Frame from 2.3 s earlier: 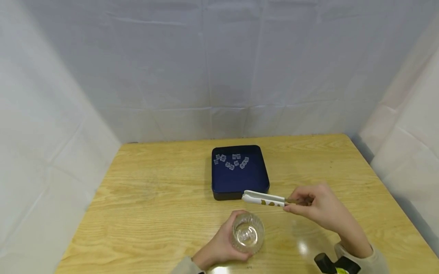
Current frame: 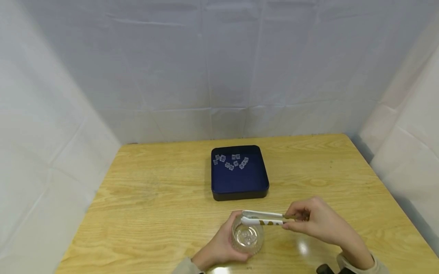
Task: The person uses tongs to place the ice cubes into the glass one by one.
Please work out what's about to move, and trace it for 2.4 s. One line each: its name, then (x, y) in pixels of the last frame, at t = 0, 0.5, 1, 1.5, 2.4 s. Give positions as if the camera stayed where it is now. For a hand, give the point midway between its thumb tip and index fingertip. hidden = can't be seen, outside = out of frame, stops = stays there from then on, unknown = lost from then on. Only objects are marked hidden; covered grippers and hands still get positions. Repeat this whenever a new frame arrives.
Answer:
white tongs with brown spots: (273, 219) (272, 209) (270, 195) (266, 177) (255, 166)
right hand: (276, 222) (273, 213) (271, 199) (267, 182) (256, 171)

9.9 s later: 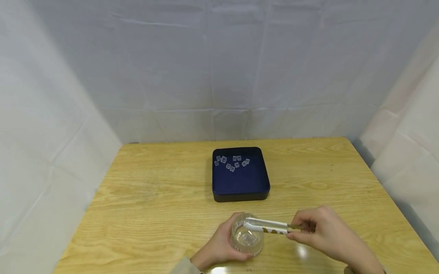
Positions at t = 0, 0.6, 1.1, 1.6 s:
white tongs with brown spots: (278, 227) (278, 229) (276, 223) (276, 200)
right hand: (282, 232) (280, 233) (279, 227) (277, 207)

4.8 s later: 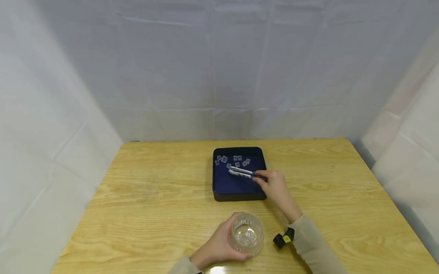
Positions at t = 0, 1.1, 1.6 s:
white tongs with brown spots: (249, 174) (253, 173) (258, 170)
right hand: (247, 174) (251, 172) (257, 170)

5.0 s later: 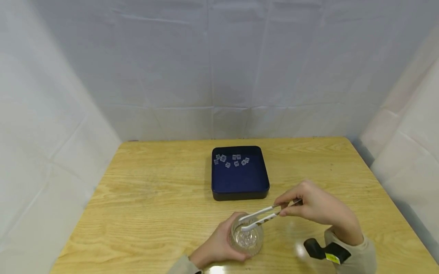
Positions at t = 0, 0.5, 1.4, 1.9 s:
white tongs with brown spots: (272, 212) (270, 204) (264, 173) (258, 167)
right hand: (269, 208) (269, 199) (263, 173) (257, 169)

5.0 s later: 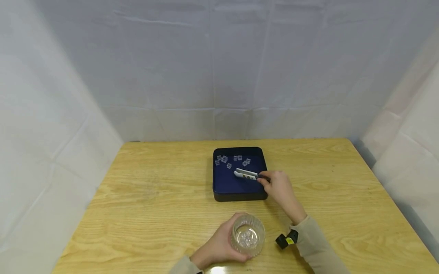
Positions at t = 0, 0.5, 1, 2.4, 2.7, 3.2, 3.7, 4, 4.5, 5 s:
white tongs with brown spots: (253, 176) (254, 176) (257, 174) (275, 182) (279, 188) (279, 202) (274, 212) (274, 216) stops
clear ice cube: (236, 171) (237, 172) (239, 170) (244, 179) (245, 188) (245, 207) (243, 222) (244, 226) hidden hidden
right hand: (251, 175) (252, 174) (256, 173) (275, 180) (280, 185) (280, 199) (273, 209) (271, 211) stops

